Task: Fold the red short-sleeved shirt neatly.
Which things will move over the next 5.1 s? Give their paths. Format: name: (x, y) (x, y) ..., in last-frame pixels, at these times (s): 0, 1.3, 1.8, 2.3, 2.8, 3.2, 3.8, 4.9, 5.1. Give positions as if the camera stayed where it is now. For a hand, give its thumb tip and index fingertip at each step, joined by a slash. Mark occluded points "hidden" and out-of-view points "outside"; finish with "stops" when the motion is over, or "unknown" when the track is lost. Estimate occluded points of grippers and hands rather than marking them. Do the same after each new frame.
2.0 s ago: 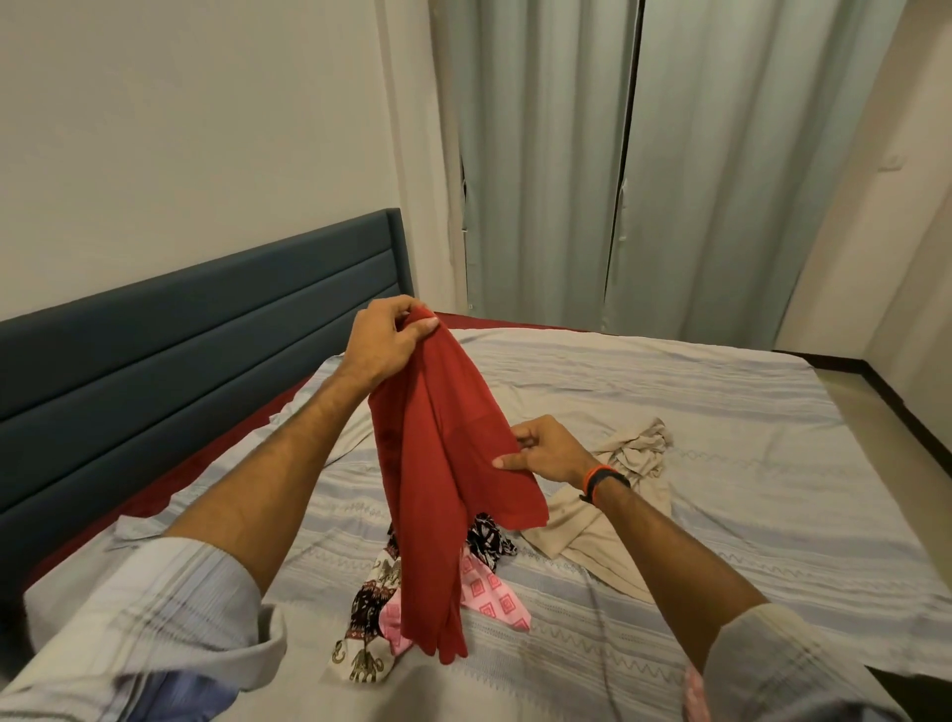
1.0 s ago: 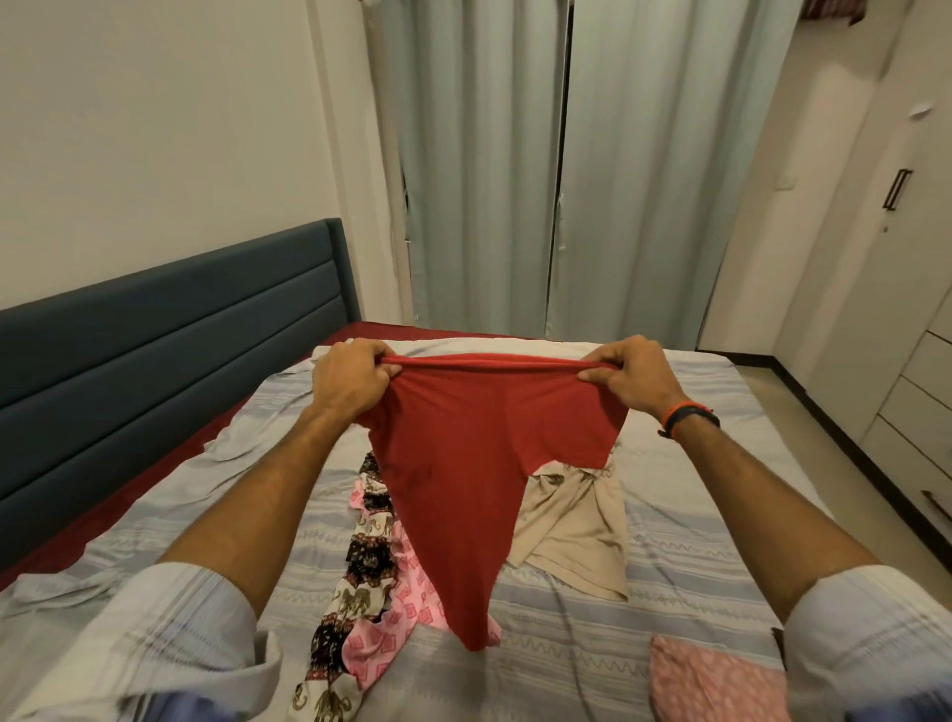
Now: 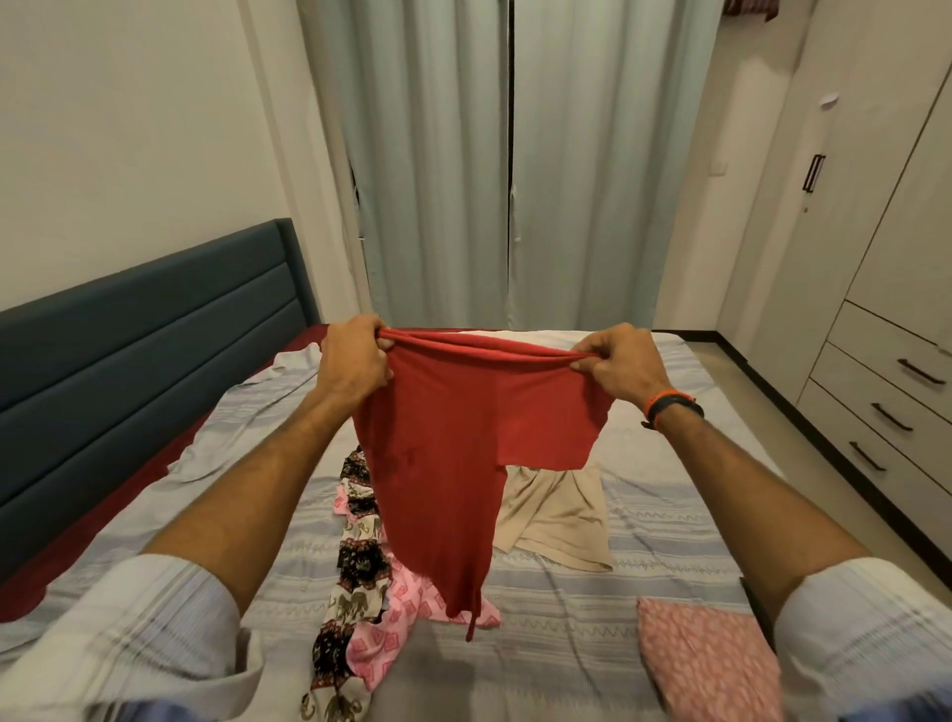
red short-sleeved shirt: (446, 447) (497, 460) (533, 461) (533, 697) outside outside (510, 718) outside outside
left hand: (385, 338)/(391, 339) (440, 354)/(441, 354) (446, 454)/(453, 445) outside outside outside outside outside outside
right hand: (575, 362)/(571, 356) (602, 369)/(599, 373) (628, 440)/(622, 437) outside outside outside outside outside outside

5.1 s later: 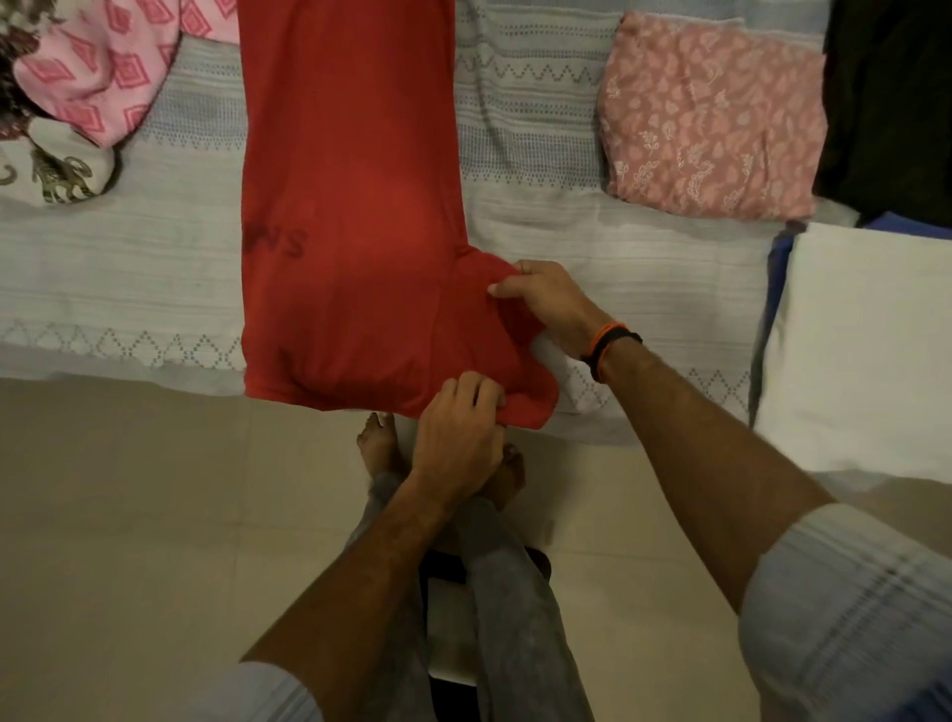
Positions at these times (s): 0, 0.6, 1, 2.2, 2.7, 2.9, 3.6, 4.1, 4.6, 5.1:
red short-sleeved shirt: (354, 201) (358, 199) (338, 182) (340, 188) (315, 200) (307, 239) (277, 64) (342, 115) (347, 127) (323, 160)
left hand: (490, 416)/(493, 404) (509, 401)/(509, 397) (355, 371)/(365, 385) (301, 358)/(287, 362) (270, 400)/(262, 411) (257, 449)/(248, 453) (156, 72)/(213, 116) (281, 253)/(234, 240) (276, 267)/(276, 287) (244, 300)/(247, 310)
right hand: (487, 299)/(495, 296) (519, 279)/(540, 302) (373, 229)/(382, 243) (381, 367)/(410, 361) (395, 414)/(409, 405) (395, 467)/(405, 459) (393, 94)/(403, 120) (402, 254)/(457, 228) (414, 257)/(431, 267) (422, 285)/(433, 293)

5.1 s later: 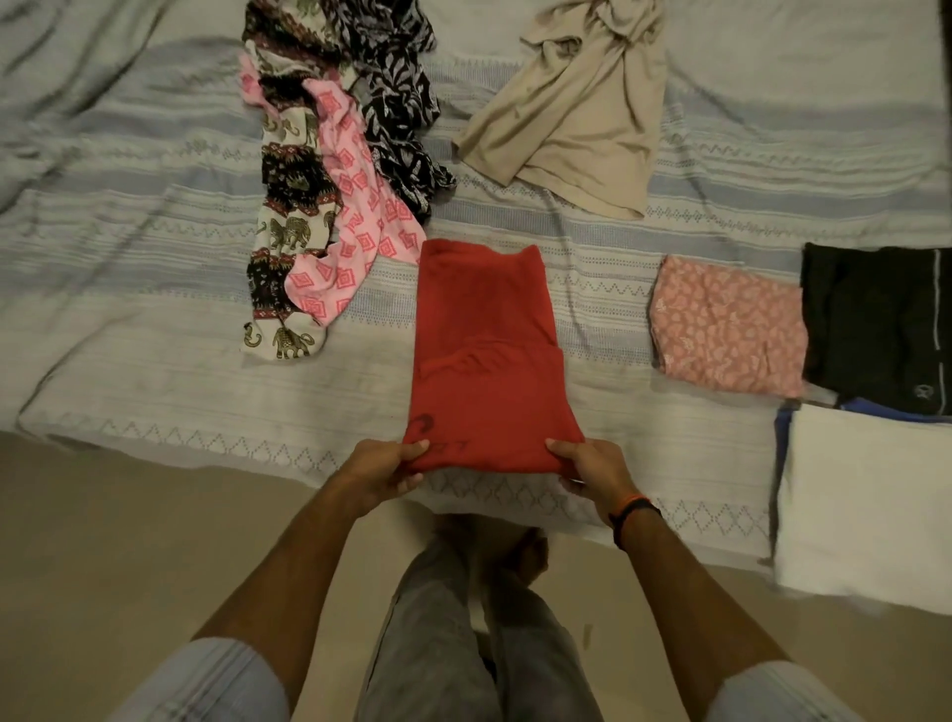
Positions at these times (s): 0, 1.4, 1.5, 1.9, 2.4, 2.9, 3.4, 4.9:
red short-sleeved shirt: (488, 360) (490, 338) (490, 339) (489, 343) (525, 356) (657, 421) (794, 490) (820, 492)
left hand: (432, 448)/(425, 450) (442, 303)/(406, 307) (454, 298)/(422, 307) (462, 295)/(444, 293) (499, 313)/(485, 296) (703, 431)/(672, 395) (902, 517)/(859, 469) (934, 540)/(871, 493)
right hand: (547, 443)/(552, 447) (524, 299)/(554, 300) (514, 296)/(541, 299) (512, 303)/(532, 299) (577, 331)/(588, 320) (794, 448)/(789, 428) outside outside

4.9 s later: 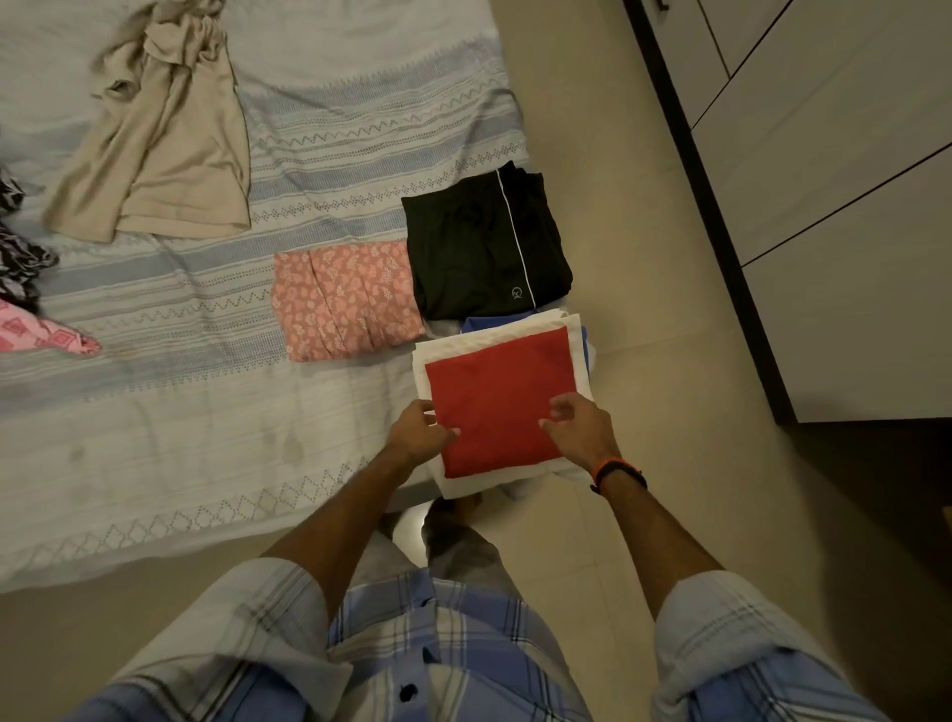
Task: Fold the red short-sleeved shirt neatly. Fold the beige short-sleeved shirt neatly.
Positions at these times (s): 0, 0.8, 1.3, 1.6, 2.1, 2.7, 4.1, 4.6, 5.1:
red short-sleeved shirt: (503, 402) (484, 373) stops
beige short-sleeved shirt: (161, 134) (161, 134) (161, 134) (161, 134) (161, 134) (161, 134) outside outside outside
left hand: (460, 429)/(434, 406) (173, 478)/(162, 457) outside outside outside outside outside outside outside
right hand: (541, 423)/(552, 404) (265, 440)/(277, 420) outside/(5, 396) outside outside (29, 240)/(49, 234) outside outside outside

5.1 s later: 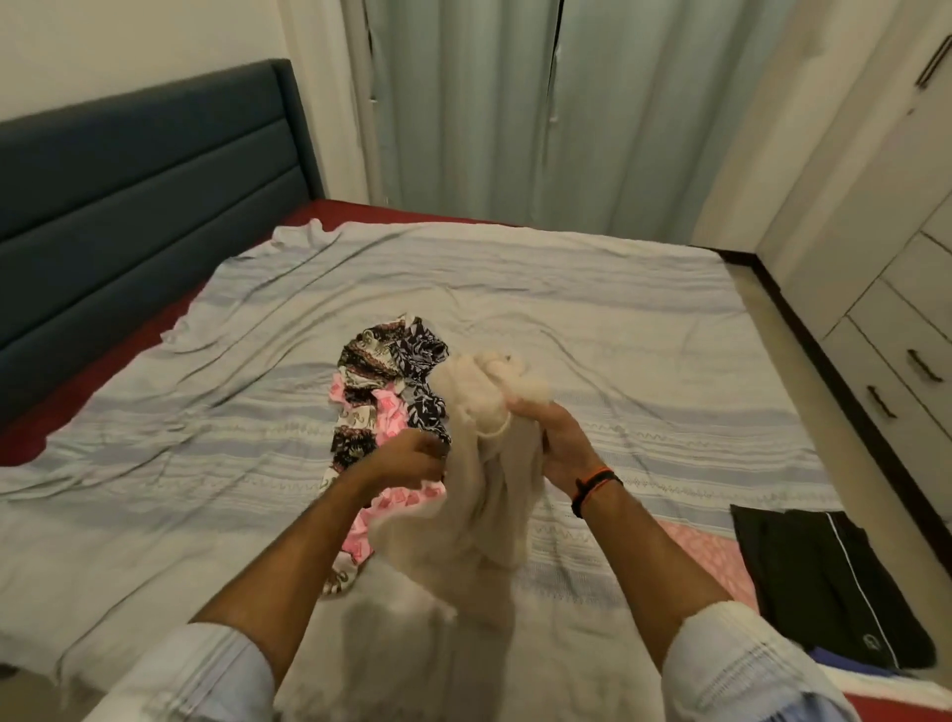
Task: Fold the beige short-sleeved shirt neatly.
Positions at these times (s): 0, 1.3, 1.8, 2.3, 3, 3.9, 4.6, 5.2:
beige short-sleeved shirt: (479, 476) (485, 497) (473, 497) (472, 487) (471, 437) (438, 421) (466, 418) (453, 420)
left hand: (436, 471)/(448, 465) (529, 391)/(536, 388) (381, 390)/(395, 382) (376, 385)/(393, 383) (354, 263)/(353, 273) (304, 200)/(288, 213) (336, 200)/(324, 220) (328, 182)/(316, 195)
right hand: (500, 403)/(490, 389) (513, 444)/(528, 429) (585, 421)/(569, 420) (605, 384)/(600, 394) (629, 305)/(630, 305) (592, 252)/(614, 271) (607, 191)/(600, 213) (591, 216)/(607, 234)

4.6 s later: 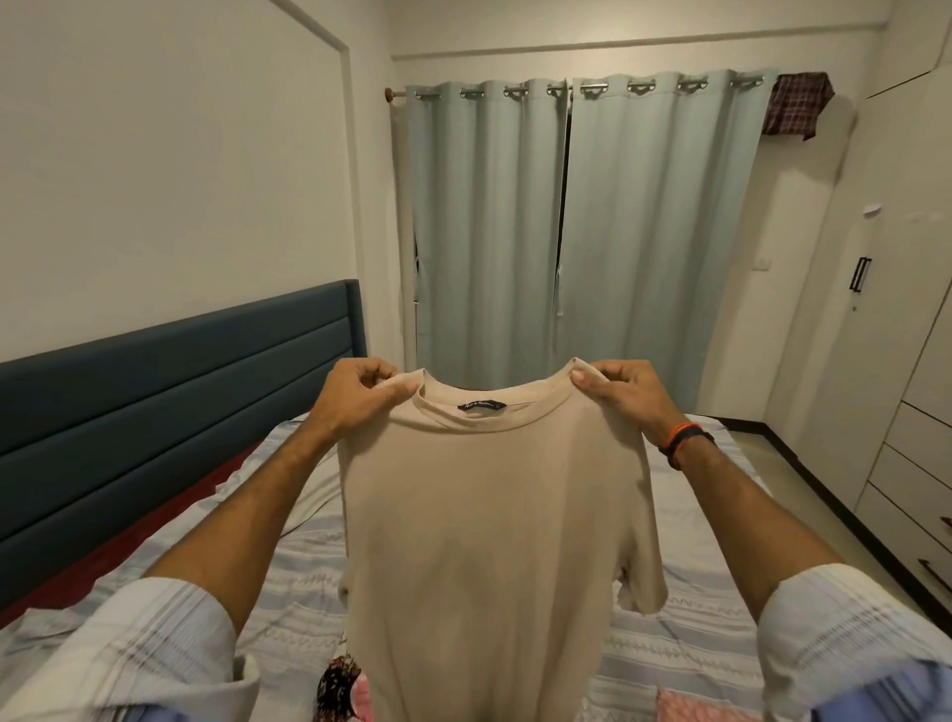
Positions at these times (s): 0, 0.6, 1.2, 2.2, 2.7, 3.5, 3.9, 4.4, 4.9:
beige short-sleeved shirt: (488, 543) (478, 545) (472, 525) (479, 570) (479, 585) (476, 576) (463, 583) (431, 567) (417, 573)
left hand: (414, 378)/(403, 389) (409, 368)/(400, 375) (398, 351)/(399, 367) (464, 411)/(463, 423) (454, 440)/(469, 424) (491, 439)/(468, 438) (486, 424)/(470, 428) (464, 421)/(460, 410) (442, 426)/(448, 412)
right hand: (573, 373)/(572, 385) (566, 387)/(578, 398) (561, 366)/(583, 392) (463, 408)/(468, 420) (462, 428)/(466, 429) (477, 426)/(480, 409) (482, 437)/(492, 422) (453, 469)/(463, 459) (431, 489)/(438, 483)

